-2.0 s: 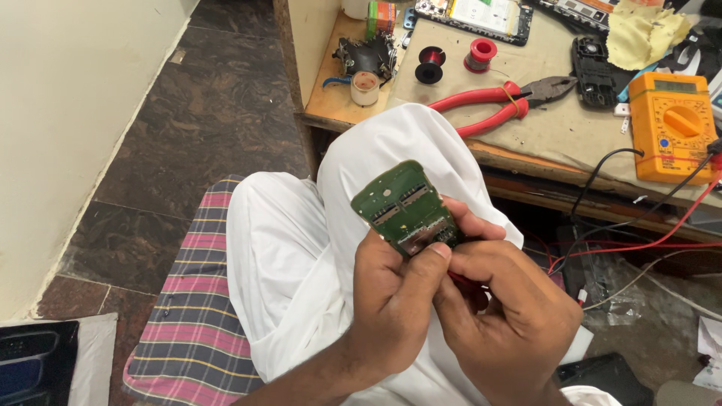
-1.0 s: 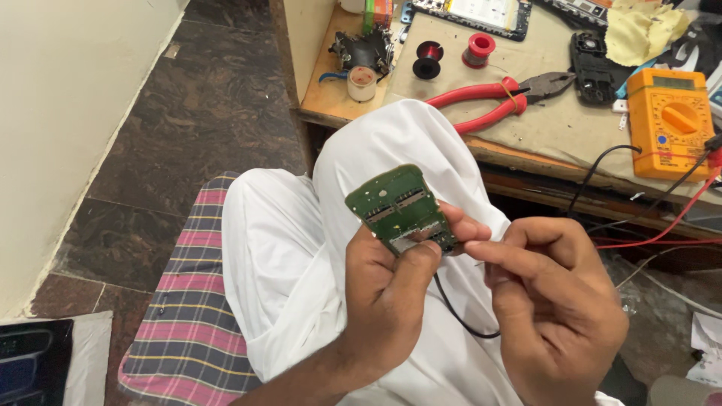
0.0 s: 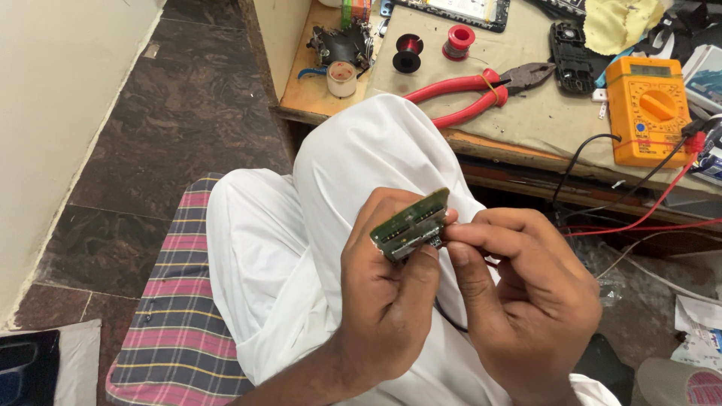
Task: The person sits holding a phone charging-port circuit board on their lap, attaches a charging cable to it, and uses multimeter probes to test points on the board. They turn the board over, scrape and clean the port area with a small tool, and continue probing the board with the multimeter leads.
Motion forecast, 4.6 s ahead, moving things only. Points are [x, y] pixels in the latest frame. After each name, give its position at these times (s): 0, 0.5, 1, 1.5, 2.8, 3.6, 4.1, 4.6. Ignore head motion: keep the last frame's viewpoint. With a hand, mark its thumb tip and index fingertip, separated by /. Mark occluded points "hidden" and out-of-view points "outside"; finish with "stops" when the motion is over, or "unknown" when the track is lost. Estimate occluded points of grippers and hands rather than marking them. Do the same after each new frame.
green phone circuit board: [411, 226] [414, 233] [392, 240] [389, 241] [383, 238] outside outside [555, 56]
red test lead wire: [456, 246] [466, 254] [475, 262] [476, 264] [473, 262] hidden hidden hidden
black test lead wire: [448, 319] [453, 314] [585, 239] [577, 236] [568, 233] hidden hidden [711, 108]
left hand: [424, 249]/[450, 220] [436, 240]/[447, 230] [427, 247]/[442, 227] [420, 247]/[437, 227] [412, 243]/[429, 226] [538, 18]/outside [515, 21]/[528, 7] [560, 81]/[565, 60]
right hand: [455, 242]/[461, 226] [453, 246]/[464, 233] [444, 252]/[456, 240] [439, 252]/[449, 239] [432, 248]/[445, 238] [579, 31]/[587, 34] [538, 19]/[541, 26] [587, 101]/[585, 87]

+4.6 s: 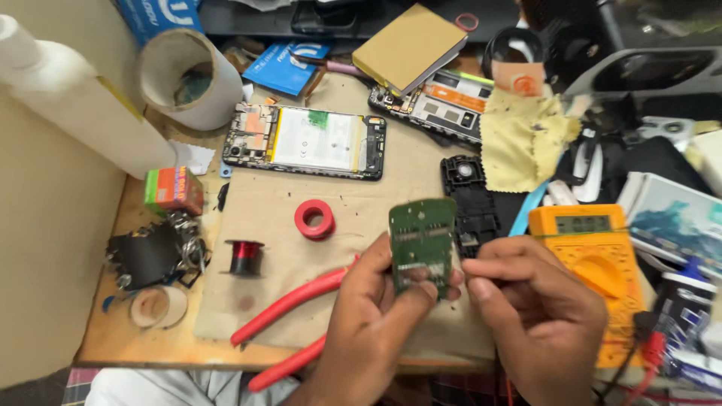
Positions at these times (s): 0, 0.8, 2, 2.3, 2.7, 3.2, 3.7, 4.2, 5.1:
green phone circuit board: [423, 245] [432, 284] [430, 304] [438, 312] [444, 322] [444, 335] [444, 337] [443, 335] [447, 339]
black test lead wire: [620, 370] hidden outside outside outside outside outside outside outside
left hand: [432, 288]/[438, 245] [441, 319]/[448, 281] [437, 321]/[443, 298] [434, 329]/[447, 302] [436, 334]/[451, 305] [435, 340]/[446, 312] stops
right hand: [480, 284]/[474, 269] [473, 321]/[481, 318] [452, 322]/[464, 322] [452, 322]/[465, 325] [447, 322]/[466, 328] [440, 329]/[458, 326] stops

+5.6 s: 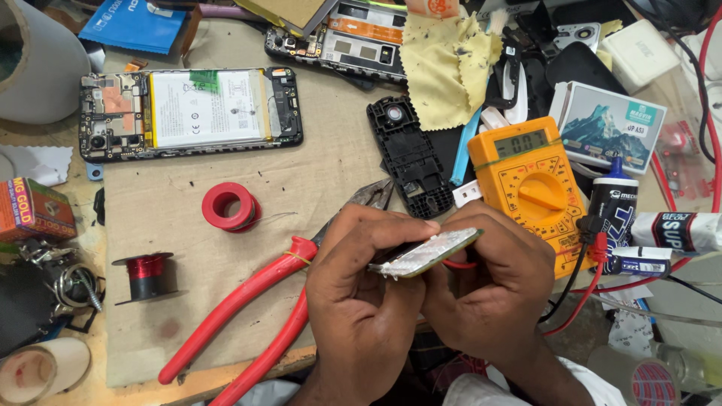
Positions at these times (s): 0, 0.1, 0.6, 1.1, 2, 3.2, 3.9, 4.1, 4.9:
red test lead wire: [459, 264] [459, 264] [461, 268] [467, 271] [464, 270] [462, 266] [468, 276] stops
black test lead wire: [566, 290] [566, 290] [567, 291] [571, 292] [564, 286] [563, 285] [575, 269] [573, 268] [569, 266]
left hand: [415, 265]/[429, 232] [416, 263]/[430, 229] [419, 268]/[429, 234] [430, 267]/[435, 235] [430, 262]/[432, 234] [420, 265]/[430, 231] stops
right hand: [418, 250]/[434, 242] [419, 252]/[436, 244] [419, 255]/[437, 243] [421, 254]/[440, 242] [416, 255]/[437, 241] [421, 252]/[436, 239] [436, 262]/[447, 260] [434, 260]/[448, 256] [431, 260]/[446, 254]

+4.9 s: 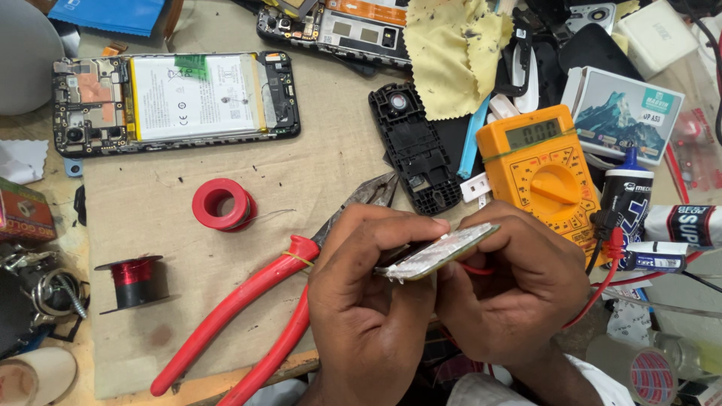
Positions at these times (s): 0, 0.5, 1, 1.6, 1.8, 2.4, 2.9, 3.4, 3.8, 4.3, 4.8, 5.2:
right hand: [441, 256]/[457, 249] [435, 246]/[454, 245] [433, 247]/[454, 249] [433, 247]/[450, 248] [431, 246]/[451, 249] [432, 251]/[454, 247] [428, 253]/[446, 243] [427, 255]/[445, 245] [426, 253]/[445, 243] [426, 249]/[447, 246] [427, 251]/[447, 248] [427, 255]/[446, 245]

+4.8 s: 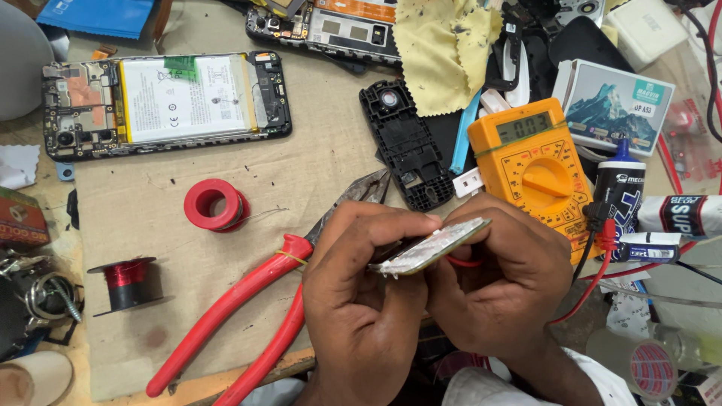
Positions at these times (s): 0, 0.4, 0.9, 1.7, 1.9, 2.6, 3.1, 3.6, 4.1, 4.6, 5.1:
right hand: [423, 245]/[442, 242] [423, 249]/[442, 239] [423, 251]/[442, 241] [422, 251]/[442, 237] [422, 251]/[440, 239] [422, 247]/[443, 243] [421, 246]/[440, 240] [428, 250]/[444, 243] [446, 272]/[445, 249] [444, 257]/[445, 248] [440, 256]/[441, 247]

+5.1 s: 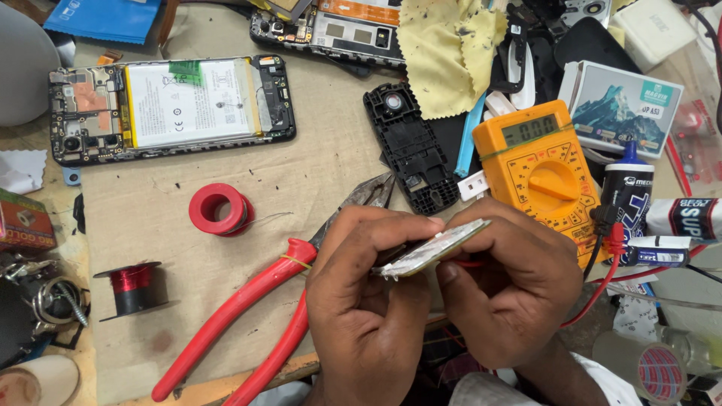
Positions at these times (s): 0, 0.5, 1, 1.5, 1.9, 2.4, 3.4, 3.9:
green phone circuit board: [433, 248] [432, 245] [424, 235] [426, 221] [412, 224] [399, 225] [390, 232] [388, 235]
red test lead wire: [469, 264] [469, 262] [459, 259] [455, 252] [466, 253] [470, 241] [463, 246] [463, 249]
left hand: [422, 263]/[434, 225] [422, 259]/[433, 226] [416, 261]/[425, 221] [415, 259]/[420, 215] [412, 254]/[420, 213] [405, 253]/[413, 211] [400, 253]/[403, 214] [401, 255]/[401, 218]
right hand: [445, 257]/[447, 248] [446, 257]/[448, 248] [450, 260]/[446, 244] [449, 255]/[442, 237] [451, 256]/[453, 228] [461, 243]/[463, 224] [452, 242]/[451, 237] [444, 240]/[448, 232]

